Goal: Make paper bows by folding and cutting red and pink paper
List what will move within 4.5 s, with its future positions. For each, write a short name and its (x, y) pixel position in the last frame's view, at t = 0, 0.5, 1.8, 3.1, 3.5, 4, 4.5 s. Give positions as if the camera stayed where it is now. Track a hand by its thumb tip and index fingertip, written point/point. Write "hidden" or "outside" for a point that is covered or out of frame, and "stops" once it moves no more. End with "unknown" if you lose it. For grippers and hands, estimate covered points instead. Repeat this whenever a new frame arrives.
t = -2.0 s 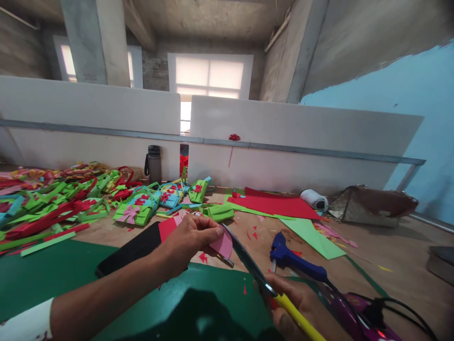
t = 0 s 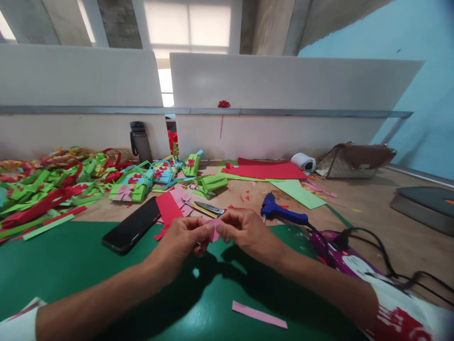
pink paper flower cutout: (214, 230) (219, 236) (220, 236) (222, 234) (224, 235) (226, 246) (230, 250)
left hand: (219, 224)/(211, 240) (219, 230)/(216, 253) (216, 227)/(220, 249) (230, 241)/(232, 241) (226, 232)/(227, 240) (232, 243)/(226, 245) (233, 248)/(233, 239)
right hand: (220, 224)/(218, 232) (224, 239)/(229, 248) (233, 237)/(225, 239) (230, 243)/(232, 254) (230, 238)/(237, 252) (228, 241)/(232, 250) (231, 233)/(229, 232)

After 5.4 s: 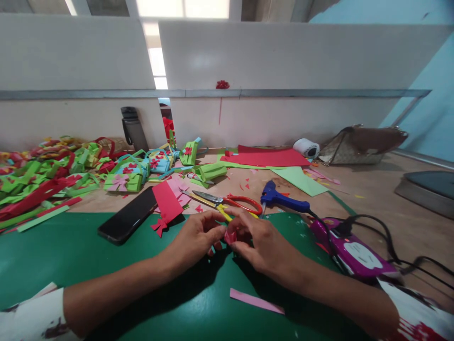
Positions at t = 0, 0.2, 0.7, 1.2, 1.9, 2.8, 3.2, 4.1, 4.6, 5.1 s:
pink paper flower cutout: (230, 236) (229, 233) (224, 234) (225, 225) (234, 237) (226, 225) (209, 208) (201, 208) (200, 202) (191, 181)
yellow and red handled scissors: (221, 201) (221, 201) (221, 201) (221, 201) (221, 201) (221, 201) (221, 201) (224, 204) (257, 189) (261, 202)
left hand: (235, 229)/(232, 226) (235, 231)/(230, 225) (223, 237)/(236, 240) (217, 218)/(218, 217) (243, 237)/(242, 234) (234, 222)/(235, 218) (215, 209)/(210, 215) (206, 207)/(200, 213) (203, 199)/(197, 207) (193, 183)/(191, 180)
right hand: (234, 241)/(219, 214) (236, 238)/(220, 214) (241, 243)/(218, 217) (241, 215)/(232, 204) (237, 223)/(235, 207) (228, 226)/(225, 214) (238, 228)/(233, 222) (229, 212)/(228, 203) (249, 196)/(245, 191) unknown

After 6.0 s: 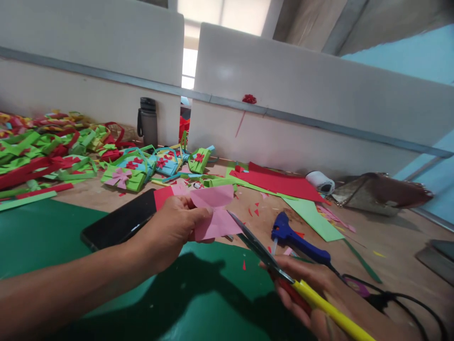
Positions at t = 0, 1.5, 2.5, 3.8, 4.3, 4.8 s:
pink paper flower cutout: (215, 212) (215, 213) (216, 215) (216, 217) (214, 214) (222, 222)
yellow and red handled scissors: (285, 277) (281, 276) (281, 273) (280, 273) (282, 269) (292, 232)
left hand: (221, 214)/(220, 210) (218, 218)/(219, 214) (226, 214)/(223, 211) (218, 216)/(216, 220) (218, 215)/(219, 215) (227, 223)/(223, 219)
right hand: (282, 294)/(258, 268) (282, 314)/(258, 270) (281, 302)/(259, 281) (285, 316)/(259, 286) (288, 307)/(268, 284) (271, 260)/(268, 232)

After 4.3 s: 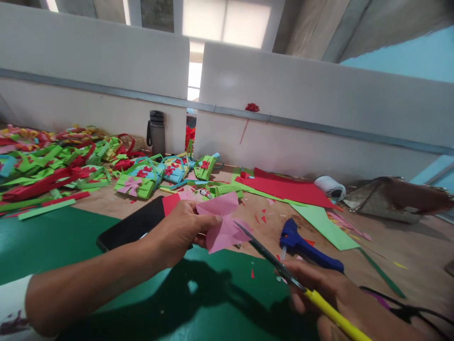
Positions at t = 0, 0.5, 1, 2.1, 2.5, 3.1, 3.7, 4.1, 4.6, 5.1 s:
pink paper flower cutout: (221, 222) (229, 230) (239, 254) (215, 207) stops
yellow and red handled scissors: (291, 278) (298, 240) (274, 230) (269, 271) (268, 273) (266, 275) stops
left hand: (225, 222)/(226, 223) (234, 231)/(230, 226) (243, 255)/(241, 240) (218, 212)/(216, 217) (220, 208)/(224, 218) (220, 209)/(219, 217) stops
right hand: (299, 318)/(278, 294) (279, 268)/(276, 240) (260, 256)/(260, 216) (297, 299)/(248, 280) (288, 311)/(245, 278) (262, 288)/(247, 279) (265, 289)/(247, 278) (263, 287)/(247, 281) (256, 294)/(243, 280) (261, 299)/(245, 279)

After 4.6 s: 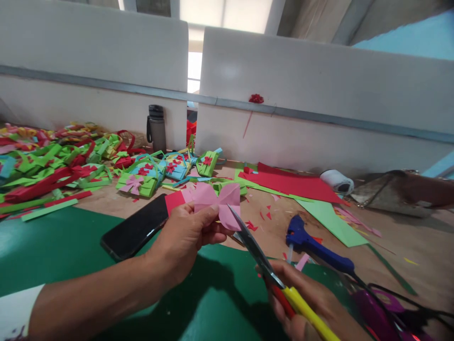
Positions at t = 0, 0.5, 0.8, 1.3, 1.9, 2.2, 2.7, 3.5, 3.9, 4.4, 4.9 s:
right hand: (266, 300)/(251, 281) (271, 304)/(252, 281) (273, 316)/(247, 278) (269, 308)/(250, 274) (268, 308)/(255, 277) (271, 314)/(256, 271) (270, 314)/(255, 277) (272, 312)/(254, 282) (270, 307)/(260, 293) (268, 300)/(258, 285) (267, 304)/(255, 283)

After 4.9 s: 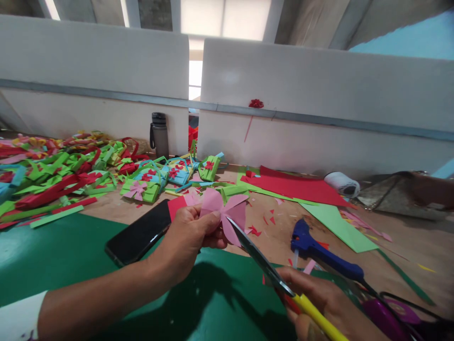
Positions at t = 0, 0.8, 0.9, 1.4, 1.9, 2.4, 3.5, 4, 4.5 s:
pink paper flower cutout: (223, 214) (224, 212) (223, 212) (225, 213) (238, 239) (235, 232) (237, 240) stops
yellow and red handled scissors: (282, 285) (282, 283) (283, 284) (298, 298) (315, 314) (333, 331) (324, 327) stops
left hand: (229, 214)/(231, 227) (228, 213)/(230, 222) (227, 214)/(229, 222) (229, 213)/(227, 219) (242, 241)/(237, 240) (240, 234)/(234, 235) (241, 242)/(239, 237) (241, 242)/(239, 239) (244, 244)/(241, 240)
right hand: (272, 313)/(260, 291) (276, 310)/(264, 302) (280, 307)/(266, 302) unknown

